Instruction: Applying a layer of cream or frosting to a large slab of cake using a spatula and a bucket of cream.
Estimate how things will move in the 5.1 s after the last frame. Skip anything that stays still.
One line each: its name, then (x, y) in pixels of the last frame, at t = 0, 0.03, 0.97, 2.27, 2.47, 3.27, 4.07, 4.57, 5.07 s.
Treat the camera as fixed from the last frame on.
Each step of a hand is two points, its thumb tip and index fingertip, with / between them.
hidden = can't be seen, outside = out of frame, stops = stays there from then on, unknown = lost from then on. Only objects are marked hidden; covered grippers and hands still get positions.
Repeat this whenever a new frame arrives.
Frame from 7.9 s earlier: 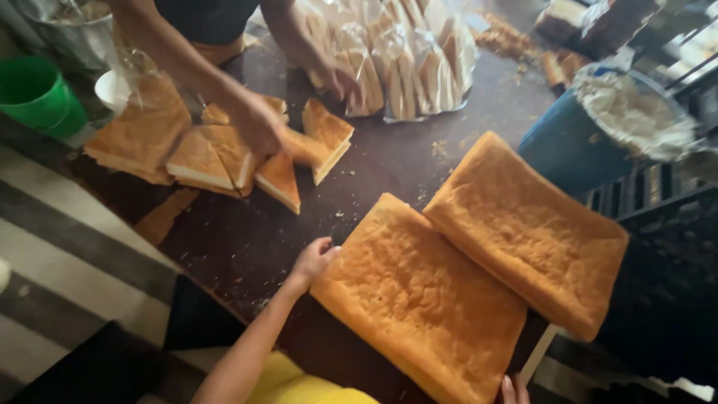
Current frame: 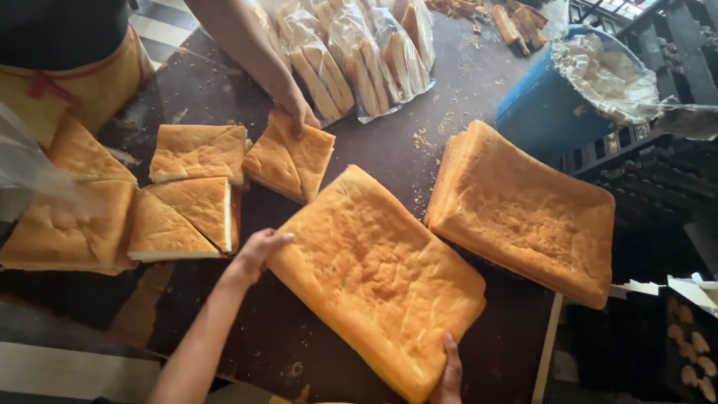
stack of wrinkled cake slabs: (376, 278) (371, 274) (410, 254) (335, 244) (324, 233) (349, 271) (314, 234) (358, 227) (457, 308)
left hand: (291, 236)/(290, 237) (288, 232)/(287, 234) (240, 244)/(248, 228) (308, 191)/(311, 180) (292, 163)/(300, 170) (325, 251)/(316, 243) (309, 187)/(299, 180) (272, 266)/(266, 253) (284, 265)/(272, 257)
right hand: (450, 336)/(429, 322) (446, 331)/(426, 318) (417, 307)/(414, 292) unknown

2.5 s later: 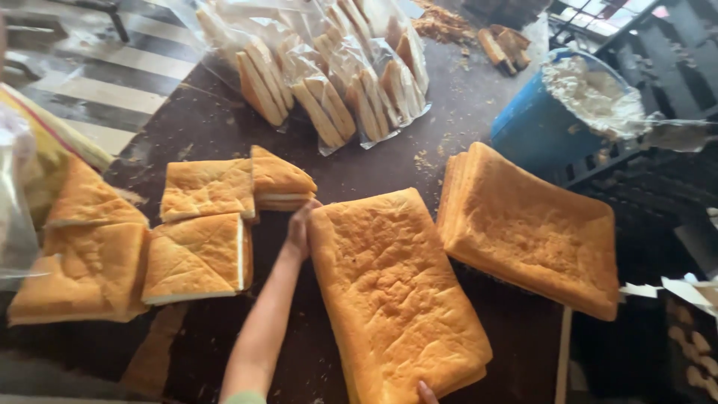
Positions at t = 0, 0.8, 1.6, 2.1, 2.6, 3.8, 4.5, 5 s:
golden cake slab with rough center: (536, 230) (536, 230) (536, 230) (536, 230) (536, 230) (536, 230) (542, 269) (532, 327)
stack of wrinkled cake slabs: (395, 294) (391, 301) (357, 267) (348, 252) (344, 242) (338, 244) (334, 228) (334, 228)
left hand: (312, 199)/(320, 205) (352, 288)/(339, 278) (328, 221)/(316, 213) (300, 307)/(290, 291) (312, 305)/(298, 296) (353, 313)/(346, 293) (506, 273)/(492, 265) unknown

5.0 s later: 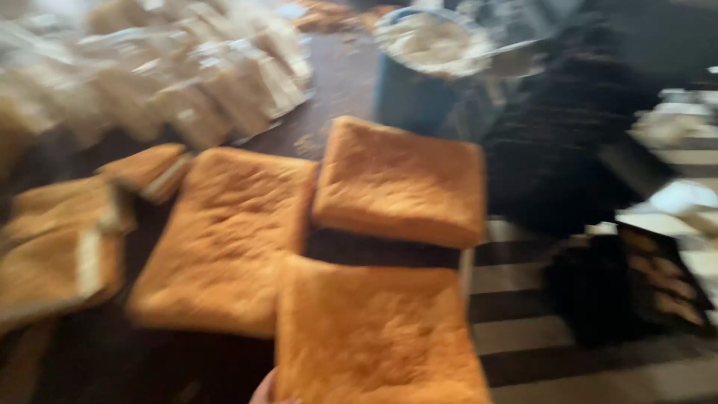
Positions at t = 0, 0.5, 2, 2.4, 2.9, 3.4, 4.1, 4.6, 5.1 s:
golden cake slab with rough center: (422, 300) (418, 365) (388, 371) (400, 378) (383, 362) (401, 352) (393, 342) (401, 343) (407, 339)
long serrated knife: (466, 275) (466, 275) outside outside outside outside outside outside outside

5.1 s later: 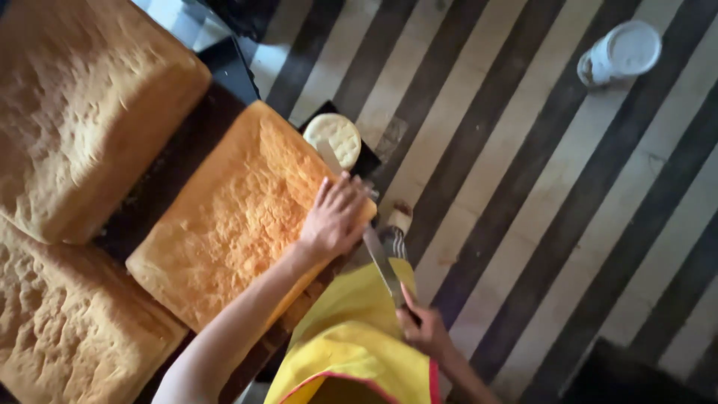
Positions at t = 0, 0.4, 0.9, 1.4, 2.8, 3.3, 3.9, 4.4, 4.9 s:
golden cake slab with rough center: (247, 222) (247, 229) (247, 235) (247, 233) (248, 255) (250, 252) (237, 236) (248, 251) (246, 252)
long serrated knife: (369, 236) (366, 241) (360, 239) (340, 201) (317, 196) (320, 202) (339, 234) (329, 213) (309, 198)
left hand: (366, 225)/(367, 189) (368, 229)/(373, 199) (368, 228)/(373, 200) (369, 228)/(376, 205) (268, 164)/(260, 141) (273, 163)/(260, 136) (286, 169)/(274, 140) stops
right hand: (401, 310)/(401, 281) (395, 306)/(394, 277) (395, 300)/(392, 273) (375, 266)/(371, 239) (365, 253)/(359, 235) (368, 259)/(358, 246) (373, 279)/(368, 256) (374, 261)/(368, 247) (357, 252)/(354, 245)

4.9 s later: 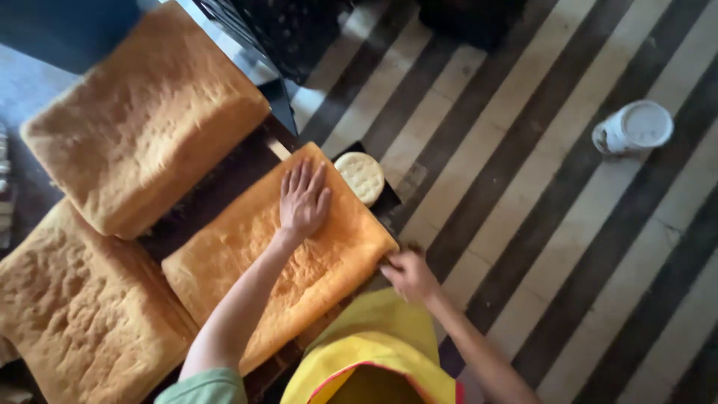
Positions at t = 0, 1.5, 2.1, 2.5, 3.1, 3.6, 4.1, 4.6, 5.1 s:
golden cake slab with rough center: (280, 258) (278, 233) (277, 239) (277, 232) (278, 232) (287, 228) stops
long serrated knife: (342, 213) (337, 215) (357, 264) (354, 260) (345, 257) (335, 210) (335, 200) (335, 203) (344, 220)
left hand: (327, 188)/(319, 160) (357, 255)/(358, 220) (360, 254)/(360, 221) (357, 253)/(358, 221) (361, 251)/(363, 220) (272, 187)/(257, 162) (284, 183)/(272, 158) (288, 185)/(279, 157) (298, 186)/(289, 157)
right hand: (383, 269)/(380, 262) (380, 278)/(378, 253) (394, 318)/(392, 292) (390, 326)/(388, 299) (375, 313)/(375, 284) (378, 275)/(377, 255) (378, 248)/(381, 256) (377, 262)/(378, 261) (388, 281)/(387, 258)

